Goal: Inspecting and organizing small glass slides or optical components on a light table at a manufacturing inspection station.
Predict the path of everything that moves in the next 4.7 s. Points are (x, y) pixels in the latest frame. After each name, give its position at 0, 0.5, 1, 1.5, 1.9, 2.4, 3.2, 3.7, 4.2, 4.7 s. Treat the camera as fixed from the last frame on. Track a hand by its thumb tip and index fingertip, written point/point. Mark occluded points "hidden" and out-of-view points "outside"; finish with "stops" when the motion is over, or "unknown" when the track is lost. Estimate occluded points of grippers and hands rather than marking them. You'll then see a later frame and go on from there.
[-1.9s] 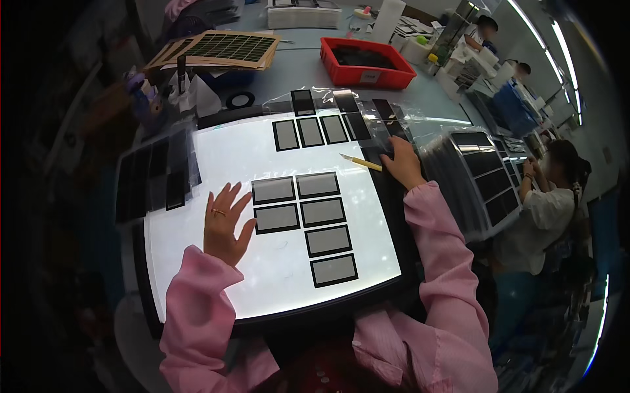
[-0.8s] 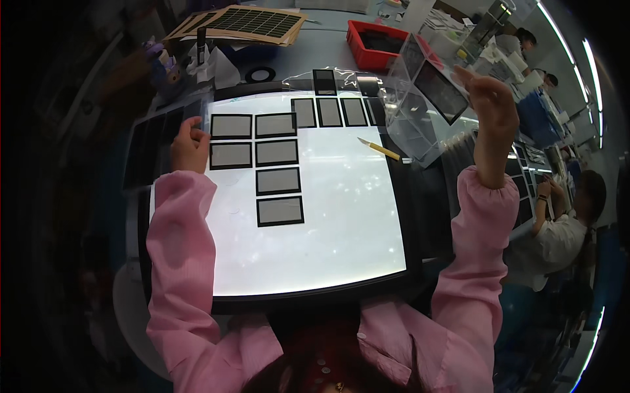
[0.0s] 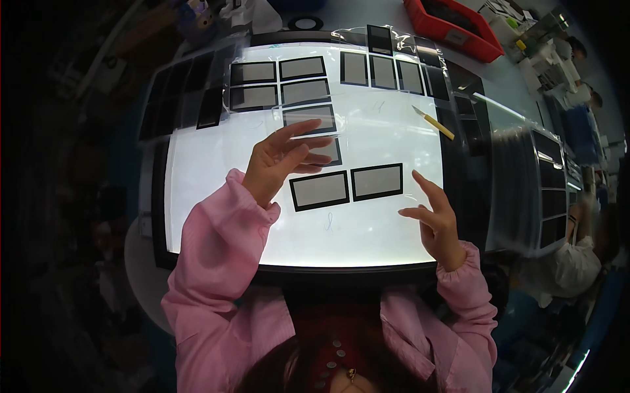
clear carrier sheet with attached black-framed panel: (323, 186) (337, 195) (373, 201) (374, 200) (397, 238) (404, 260) (397, 232) (379, 227) (376, 241) (380, 241)
black-framed glass panel: (377, 182) (395, 195) (432, 207) (430, 206) (462, 246) (440, 274) (411, 221) (392, 191) (408, 194) (464, 248)
left hand: (309, 149)/(316, 124) (311, 145)/(320, 123) (352, 200)/(354, 155) (349, 196)/(351, 156) (379, 227)/(385, 196) (387, 251)/(400, 219) (380, 227)/(376, 166) (353, 230)/(361, 169) (348, 257)/(360, 198) (353, 256)/(365, 215)
right hand: (418, 211)/(404, 211) (413, 190)/(438, 138) (442, 215)/(452, 161) (441, 211)/(446, 168) (462, 265)/(470, 220) (463, 294)/(455, 293) (516, 237)/(505, 238) (408, 185)/(404, 188) (426, 189)/(424, 190) (498, 233)/(491, 228)

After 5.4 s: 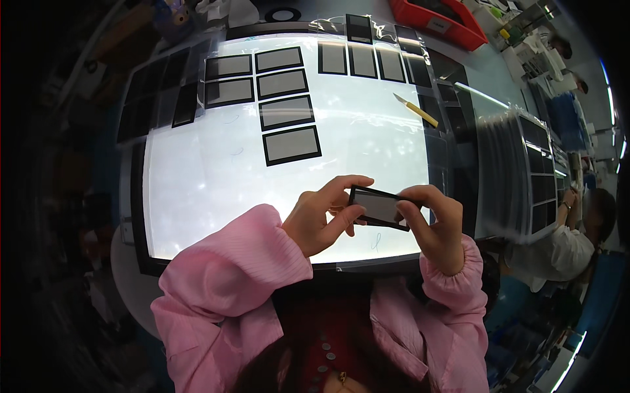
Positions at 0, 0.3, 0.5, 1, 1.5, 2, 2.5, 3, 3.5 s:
black-framed glass panel: (381, 208) (371, 184) (386, 165) (382, 175) (380, 176) stops
left hand: (360, 214)/(366, 182) (348, 188)/(354, 163) (348, 182)/(342, 139) (345, 213)/(346, 136) unknown
right hand: (396, 210)/(399, 197) (397, 211)/(399, 178) (406, 196)/(411, 168) (402, 199)/(403, 177) (400, 201)/(401, 180) (397, 202)/(398, 180) unknown

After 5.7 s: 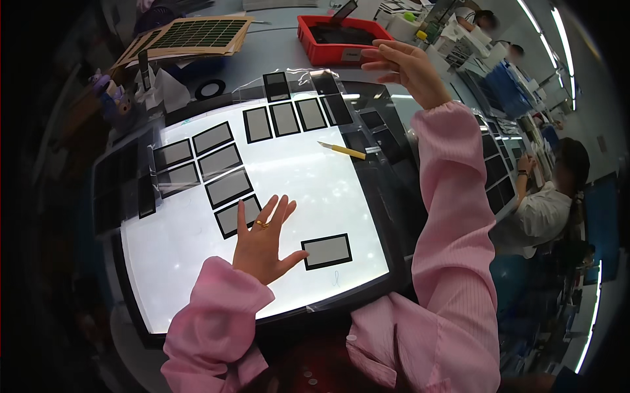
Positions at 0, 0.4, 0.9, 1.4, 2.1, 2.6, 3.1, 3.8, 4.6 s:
black-framed glass panel: (386, 143) (386, 143) (386, 143) (388, 143) (260, 229) (376, 177) (333, 188) (324, 222) (318, 227)
small clear backing film: hidden hidden hidden hidden (262, 242) (72, 335) hidden hidden hidden
left hand: (306, 254)/(288, 199) (302, 256)/(287, 202) (302, 255)/(287, 206) (300, 258)/(287, 207) (287, 264)/(292, 256) (83, 331)/(76, 320) (171, 377)/(170, 371) (294, 260)/(284, 209) (297, 266)/(281, 206)
right hand: (384, 47)/(374, 45) (386, 159)/(403, 151) (386, 164)/(402, 149) (393, 156)/(407, 146) (279, 262)/(266, 227) (399, 167)/(383, 182) (359, 186)/(347, 183) (338, 214)/(332, 206) (332, 218)/(326, 210)

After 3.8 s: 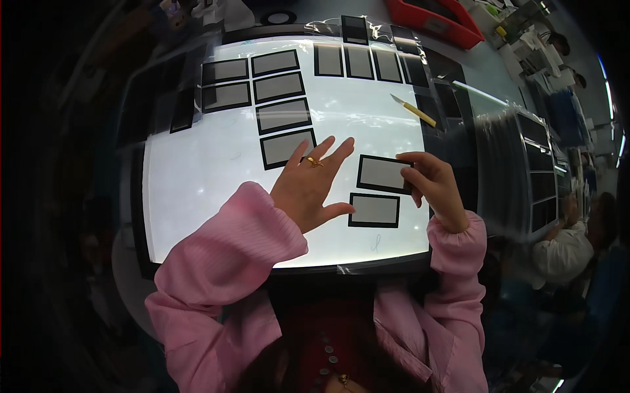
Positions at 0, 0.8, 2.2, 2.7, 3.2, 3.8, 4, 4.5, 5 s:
left hand: (343, 206)/(350, 147) (344, 214)/(346, 143) (340, 202)/(354, 169) (349, 207)/(351, 148) (350, 210)/(351, 146) (346, 208)/(352, 142) (346, 208)/(349, 141) stops
right hand: (402, 170)/(397, 160) (394, 173)/(388, 162) (409, 169)/(414, 156) (394, 194)/(404, 164) (396, 190)/(401, 163) (394, 187)/(395, 158) (393, 188)/(399, 174) (398, 163)/(394, 157) (394, 163)/(390, 159)

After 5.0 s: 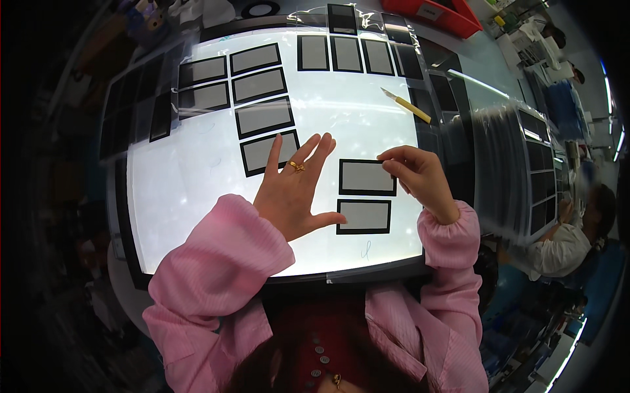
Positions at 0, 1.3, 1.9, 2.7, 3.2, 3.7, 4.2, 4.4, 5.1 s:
clear carrier sheet with attached black-framed panel: (363, 214) (363, 214) (363, 214) (363, 214) (363, 214) (370, 214) (367, 208) (362, 213) (345, 217)
black-framed glass panel: (368, 178) (369, 177) (370, 177) (370, 176) (370, 176) (370, 181) (369, 177) (371, 185) (346, 185)
yellow craft knife: (408, 105) (408, 105) (408, 105) (408, 105) (397, 98) (399, 112) (383, 105) (376, 110) (364, 111)
left hand: (339, 220)/(332, 140) (331, 213)/(340, 182) (329, 212)/(341, 180) (331, 212)/(342, 178) (337, 184)/(327, 140) (351, 186)/(328, 133) (344, 176)/(316, 120) (344, 179)/(315, 116) (328, 183)/(330, 153)
right hand: (384, 163)/(379, 159) (372, 183)/(382, 163) (370, 181)/(383, 159) (373, 178)/(386, 156) (412, 113)/(416, 106) (414, 109)/(418, 112) (384, 118)/(396, 117) (381, 126)/(392, 125) (376, 121)/(382, 120)

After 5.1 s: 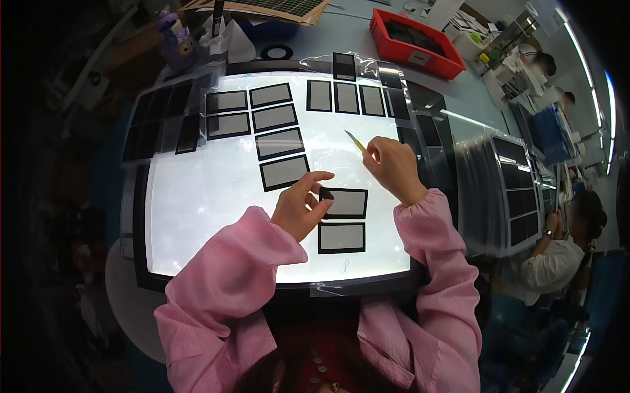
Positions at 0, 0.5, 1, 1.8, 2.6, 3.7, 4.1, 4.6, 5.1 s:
clear carrier sheet with attached black-framed panel: (342, 234) (343, 233) (344, 235) (342, 233) (353, 235) (348, 250) (345, 232) (352, 259) (338, 242)
black-framed glass panel: (344, 203) (346, 204) (343, 205) (346, 202) (337, 209) (326, 232) (321, 216) (328, 244) (313, 223)
yellow craft knife: (360, 146) (364, 187) (347, 190) (366, 188) (360, 192) (346, 211) (376, 224) (399, 256) (379, 237)
left hand: (328, 205)/(331, 180) (329, 202)/(331, 170) (330, 203)/(332, 169) (327, 201)/(334, 165) (321, 206)/(334, 176) (324, 223)/(344, 193) (317, 205)/(341, 177) (329, 231)/(360, 205) (313, 212)/(334, 187)
right hand: (370, 155)/(375, 154) (381, 187)/(379, 180) (358, 195)/(353, 188) (386, 195)/(380, 188) (366, 201)/(361, 195) (354, 219)/(355, 215) (387, 233)/(387, 230) (422, 214)/(411, 214) (380, 246)/(389, 236)

